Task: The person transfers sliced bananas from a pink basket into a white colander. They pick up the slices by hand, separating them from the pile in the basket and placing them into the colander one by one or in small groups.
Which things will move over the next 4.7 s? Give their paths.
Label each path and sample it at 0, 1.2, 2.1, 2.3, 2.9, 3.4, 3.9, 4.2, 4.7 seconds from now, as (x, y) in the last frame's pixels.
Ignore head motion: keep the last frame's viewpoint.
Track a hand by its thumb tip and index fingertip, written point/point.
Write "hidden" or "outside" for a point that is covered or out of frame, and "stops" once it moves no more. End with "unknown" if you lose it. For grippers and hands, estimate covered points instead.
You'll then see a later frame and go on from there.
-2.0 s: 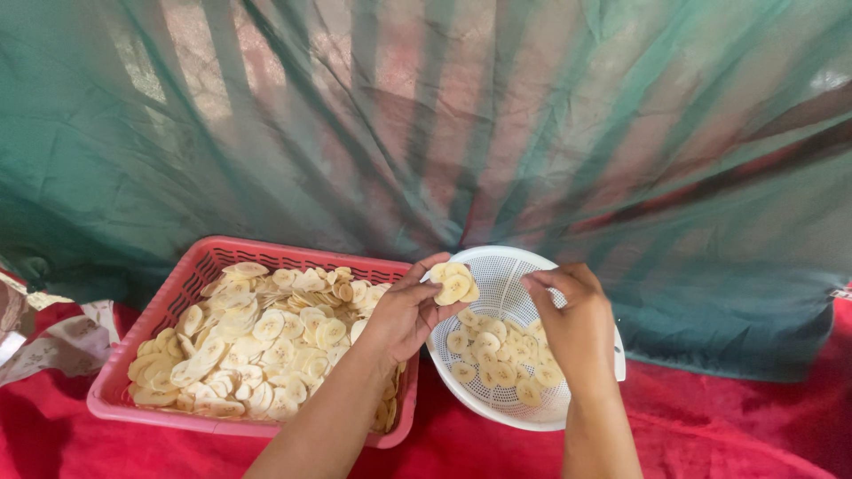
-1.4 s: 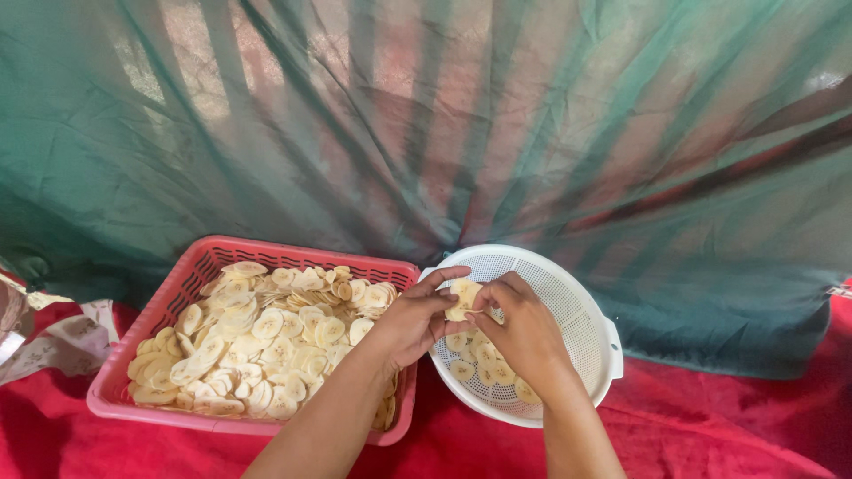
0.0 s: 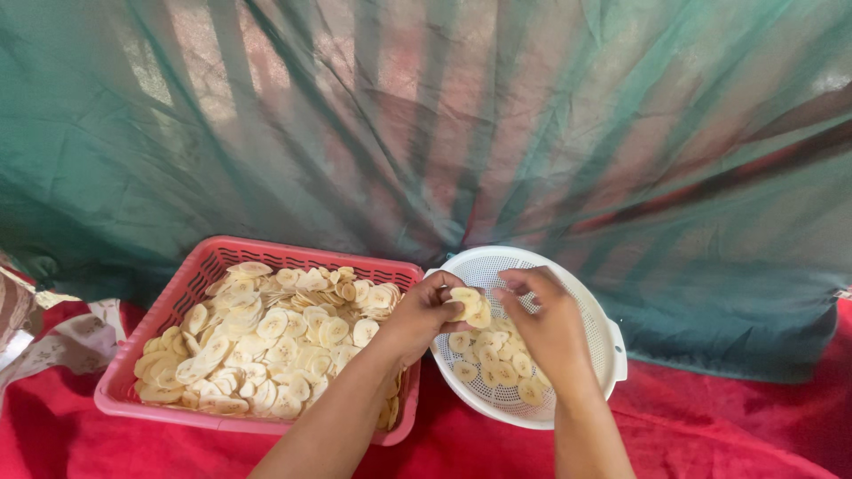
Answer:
left hand: (462, 306)/(468, 290) (453, 309)/(465, 270) (459, 305)/(467, 274) (461, 309)/(467, 274) (459, 303)/(465, 275) (461, 301)/(471, 279) (469, 328)/(476, 276) (466, 327)/(470, 269) (464, 319)/(465, 265)
right hand: (497, 296)/(503, 276) (478, 303)/(474, 290) (477, 306)/(471, 286) (472, 312)/(469, 288) (478, 301)/(472, 285) (474, 308)/(480, 282) (486, 298)/(481, 288) (492, 298)/(496, 282) (516, 276)/(517, 275)

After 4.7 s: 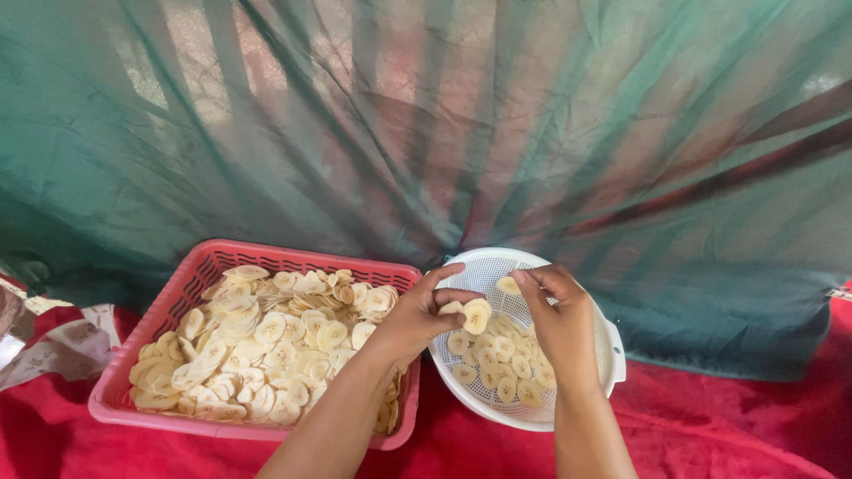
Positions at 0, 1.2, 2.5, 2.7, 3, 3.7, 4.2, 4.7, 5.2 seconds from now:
small stack of banana slices: hidden hidden hidden hidden hidden (284, 242) (460, 292) stops
left hand: (463, 321)/(464, 266) (459, 307)/(451, 255) (434, 267)/(454, 254) (441, 267)/(455, 253) (289, 317)/(302, 257) (264, 235)/(287, 225) (454, 296)/(474, 273) (451, 302)/(467, 281) (448, 297)/(467, 277)
right hand: (514, 277)/(516, 276) (484, 306)/(474, 284) (465, 319)/(466, 301) (483, 306)/(481, 292) (519, 282)/(520, 269) (502, 292)/(498, 274) (472, 307)/(468, 277) (471, 316)/(463, 278) (479, 305)/(473, 282)

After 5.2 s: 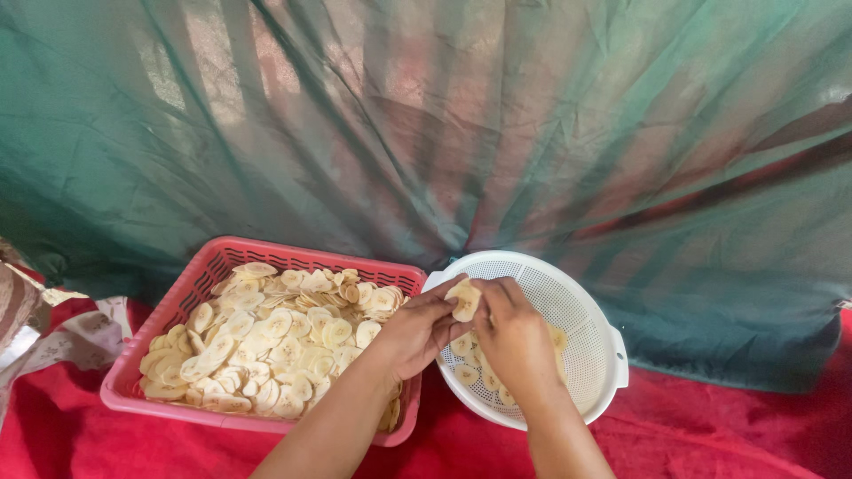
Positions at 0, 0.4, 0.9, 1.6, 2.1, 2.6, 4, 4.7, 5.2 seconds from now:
small stack of banana slices: (463, 299) (456, 290) (463, 289) (470, 288) stops
left hand: (450, 300)/(470, 280) (440, 287)/(461, 271) (441, 288)/(466, 276) (440, 283)/(474, 268) (444, 287)/(471, 272) (470, 310)/(483, 277) (462, 303)/(479, 272) (444, 290)/(470, 265) (461, 302)/(474, 273)
right hand: (480, 308)/(474, 285) (487, 316)/(480, 291) (501, 291)/(500, 278) (473, 306)/(468, 290) (509, 283)/(508, 270) (466, 303)/(481, 284) (484, 301)/(482, 290) (460, 313)/(466, 286) (476, 305)/(471, 288)

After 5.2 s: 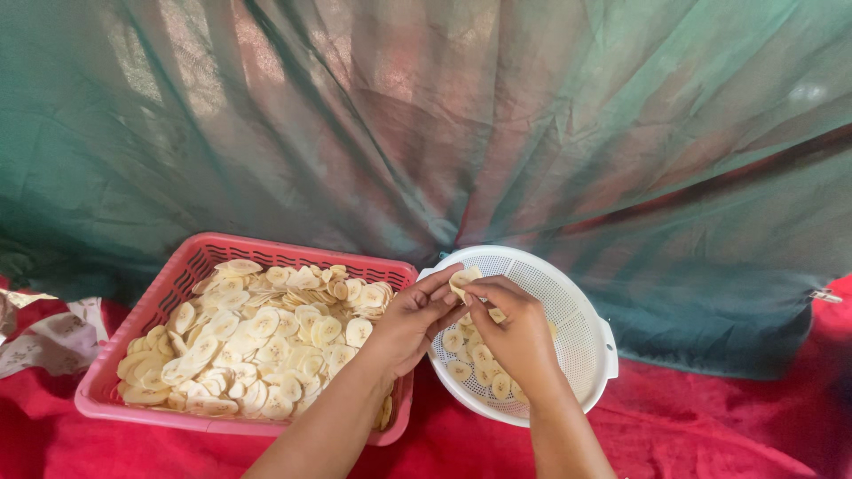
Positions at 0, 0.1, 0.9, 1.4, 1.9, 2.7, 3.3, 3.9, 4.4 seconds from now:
left hand: (453, 297)/(464, 268) (452, 294)/(463, 268) (452, 294)/(464, 269) (434, 290)/(455, 261) (442, 312)/(465, 268) (460, 302)/(473, 272) (453, 290)/(463, 285) (450, 298)/(451, 274) (456, 301)/(447, 272)
right hand: (469, 300)/(464, 283) (467, 302)/(461, 286) (468, 302)/(470, 284) (510, 291)/(508, 266) (465, 315)/(463, 288) (477, 295)/(468, 278) (506, 281)/(508, 257) (498, 288)/(496, 273) (471, 310)/(463, 283)

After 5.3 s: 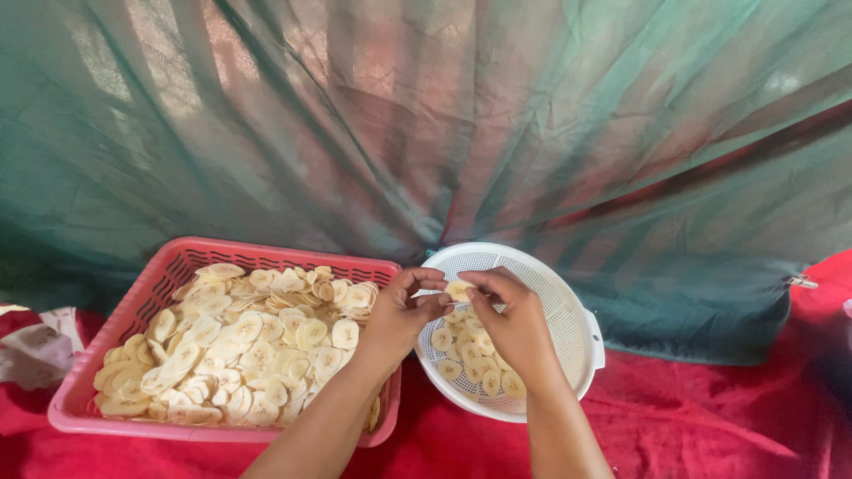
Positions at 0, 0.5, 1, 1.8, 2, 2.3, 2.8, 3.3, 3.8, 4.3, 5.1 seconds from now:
large clump of banana slices: hidden hidden hidden (289, 235) (354, 233) (432, 252) (467, 292) (468, 292) (466, 291) (450, 277) (448, 278)
left hand: (443, 300)/(442, 280) (275, 296)/(311, 273) (281, 289)/(309, 280) (283, 220)/(284, 207) (340, 216)/(343, 208) (413, 238)/(418, 230) (452, 273)/(463, 269) (455, 284)/(458, 267) (454, 283)/(458, 261) (438, 266)/(439, 248) (441, 268)/(438, 247)
right hand: (468, 293)/(462, 273) (504, 277)/(496, 258) (502, 274)/(496, 258) (494, 277)/(489, 258) (475, 282)/(473, 263) (473, 291)/(470, 258) (482, 279)/(480, 267) (493, 272)/(490, 264) (495, 271)/(495, 260) (517, 264)/(520, 254) (470, 290)/(472, 271)

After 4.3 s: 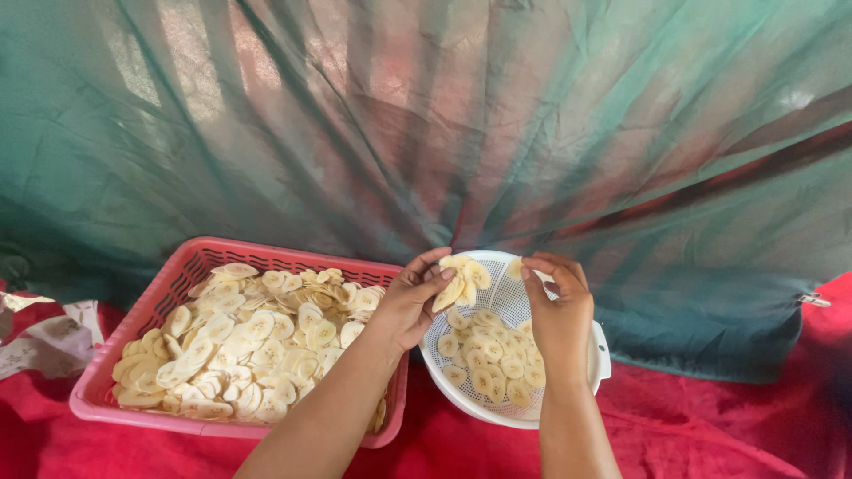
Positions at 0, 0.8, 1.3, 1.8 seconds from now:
left hand: (448, 271)/(449, 253) (450, 272)/(448, 253) (456, 276)/(456, 256) (467, 289)/(467, 264)
right hand: (525, 269)/(528, 260) (479, 295)/(481, 276) (515, 272)/(520, 265) (489, 290)/(489, 269)

